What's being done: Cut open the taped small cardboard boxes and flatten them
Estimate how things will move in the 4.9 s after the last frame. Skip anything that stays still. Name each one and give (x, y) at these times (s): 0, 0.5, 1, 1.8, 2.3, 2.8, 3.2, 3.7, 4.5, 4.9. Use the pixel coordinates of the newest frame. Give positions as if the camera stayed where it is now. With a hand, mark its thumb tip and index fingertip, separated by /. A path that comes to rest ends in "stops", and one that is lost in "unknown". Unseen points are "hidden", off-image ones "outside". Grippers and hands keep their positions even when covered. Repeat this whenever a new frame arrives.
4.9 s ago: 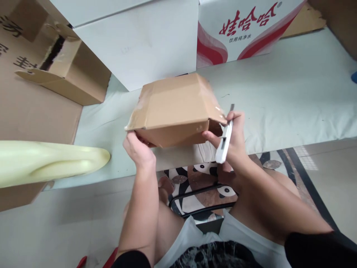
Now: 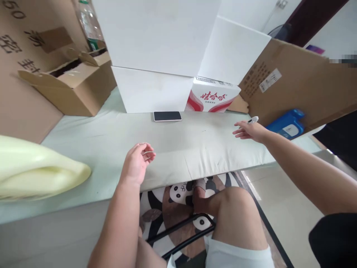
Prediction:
white utility knife: (253, 121) (124, 103) (91, 88) (241, 178) (239, 166) (237, 157) (228, 158) (218, 158) (236, 160) (230, 173)
small taped cardboard box: (75, 88) (75, 88) (85, 96) (160, 172) (158, 160) (166, 153) (165, 157) (171, 152) (180, 145) (172, 146)
left hand: (148, 145)/(147, 148) (110, 150)/(116, 154) (98, 154)/(101, 160) (152, 145)/(143, 147) (140, 151)/(128, 133) (154, 142)/(143, 128) (150, 144)/(158, 138) unknown
right hand: (236, 124)/(235, 126) (114, 116)/(115, 117) (70, 98)/(80, 106) (227, 192)/(207, 196) unknown

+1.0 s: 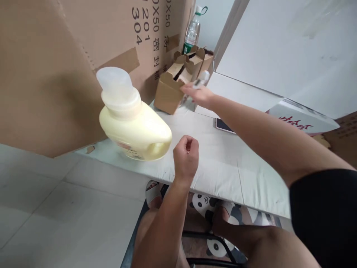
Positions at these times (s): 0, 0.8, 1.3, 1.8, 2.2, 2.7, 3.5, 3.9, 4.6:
white utility knife: (198, 84) outside outside outside (347, 209) (322, 200) outside outside (350, 217)
small taped cardboard box: (173, 87) (223, 177) (213, 163) (219, 159) (222, 164) (229, 161) (239, 158) (235, 156) (237, 161)
left hand: (196, 142)/(196, 148) (238, 152)/(234, 151) (235, 154)/(229, 134) (237, 149)/(231, 132) (231, 149)/(236, 146) unknown
right hand: (181, 89)/(181, 96) outside/(322, 243) unknown

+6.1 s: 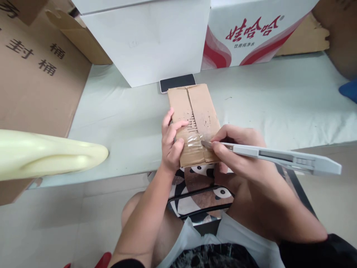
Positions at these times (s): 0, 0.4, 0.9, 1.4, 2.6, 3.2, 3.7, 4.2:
white utility knife: (273, 156) (279, 151) (278, 150) (278, 146) (327, 131) (273, 168) (284, 140) (310, 141)
small taped cardboard box: (193, 125) (195, 125) (195, 125) (195, 125) (191, 158) (192, 166) (196, 162) (209, 158)
left hand: (183, 139)/(188, 125) (182, 139)/(188, 124) (182, 139)/(188, 125) (182, 138)/(187, 124) (147, 120)/(151, 125) (167, 125)/(163, 132) (167, 122)/(168, 127) (166, 123)/(166, 129)
right hand: (211, 145)/(213, 150) (212, 146)/(221, 153) (212, 148)/(219, 154) (216, 145)/(225, 151) (309, 104)/(287, 103) (241, 186)/(227, 158) (249, 142)/(255, 127) (256, 137)/(271, 129)

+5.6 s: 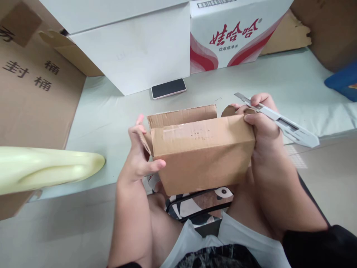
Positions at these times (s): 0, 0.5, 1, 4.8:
white utility knife: (279, 121) (251, 124) (228, 131) outside
small taped cardboard box: (198, 149) (161, 128) (174, 131) outside
left hand: (164, 168)/(145, 134) (104, 131)/(122, 126) (120, 127)/(136, 127) (120, 133)/(133, 128)
right hand: (243, 121)/(254, 106) (222, 119)/(233, 109) (205, 134)/(218, 113) (335, 99)/(344, 115)

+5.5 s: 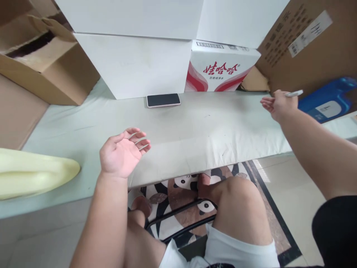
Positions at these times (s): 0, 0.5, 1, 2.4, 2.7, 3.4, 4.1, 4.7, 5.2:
white utility knife: (291, 94) (224, 90) (41, 84) (239, 213) (238, 185) (223, 167) (216, 162) (242, 166) (251, 167)
small taped cardboard box: (51, 71) (51, 71) (53, 78) (159, 173) (162, 155) (165, 152) (154, 127) (177, 146) (178, 145)
left hand: (123, 133)/(134, 132) (78, 151)/(98, 146) (17, 162)/(40, 168) (128, 133)/(121, 138) (123, 141)/(99, 129) (141, 136)/(128, 118) (98, 130)/(117, 129) (151, 136)/(146, 128) (180, 157)/(180, 141)
right hand: (274, 95)/(277, 91) (197, 97)/(200, 96) (6, 96)/(30, 95) (217, 244)/(206, 224) (225, 197)/(192, 175) (238, 158)/(193, 153) (222, 149)/(189, 134) (244, 171)/(199, 149) (236, 156)/(213, 156)

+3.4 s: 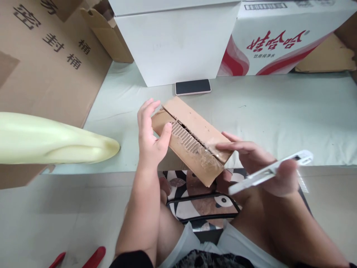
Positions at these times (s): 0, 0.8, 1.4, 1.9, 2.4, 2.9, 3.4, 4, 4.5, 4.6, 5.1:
white utility knife: (271, 173) (258, 164) (308, 178) (327, 183) (291, 198) (285, 199) (280, 203) (270, 208) (295, 217) (296, 216) (285, 213)
small taped cardboard box: (191, 141) (180, 115) (205, 137) (204, 136) (203, 135) (203, 135) (203, 135) stops
left hand: (172, 124)/(161, 104) (135, 115)/(149, 115) (180, 125)/(174, 115) (210, 150)/(211, 132) (214, 146)/(212, 133) (213, 146)/(212, 133) stops
right hand: (298, 165)/(229, 149) (272, 149)/(225, 126) (311, 185)/(240, 146) (303, 164)/(257, 156) (235, 162)/(234, 165) (235, 161)/(232, 163) (233, 162)/(230, 165) (227, 163)/(225, 166) (235, 169)/(234, 173) (235, 167)/(234, 172) (232, 165)/(231, 167)

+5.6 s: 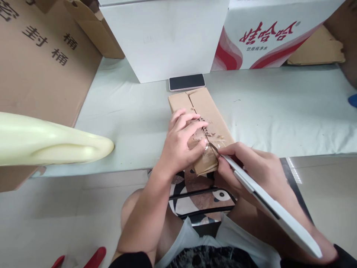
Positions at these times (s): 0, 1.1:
white utility knife: (268, 203) (285, 216)
right hand: (223, 158)/(221, 162) (229, 164)/(226, 168)

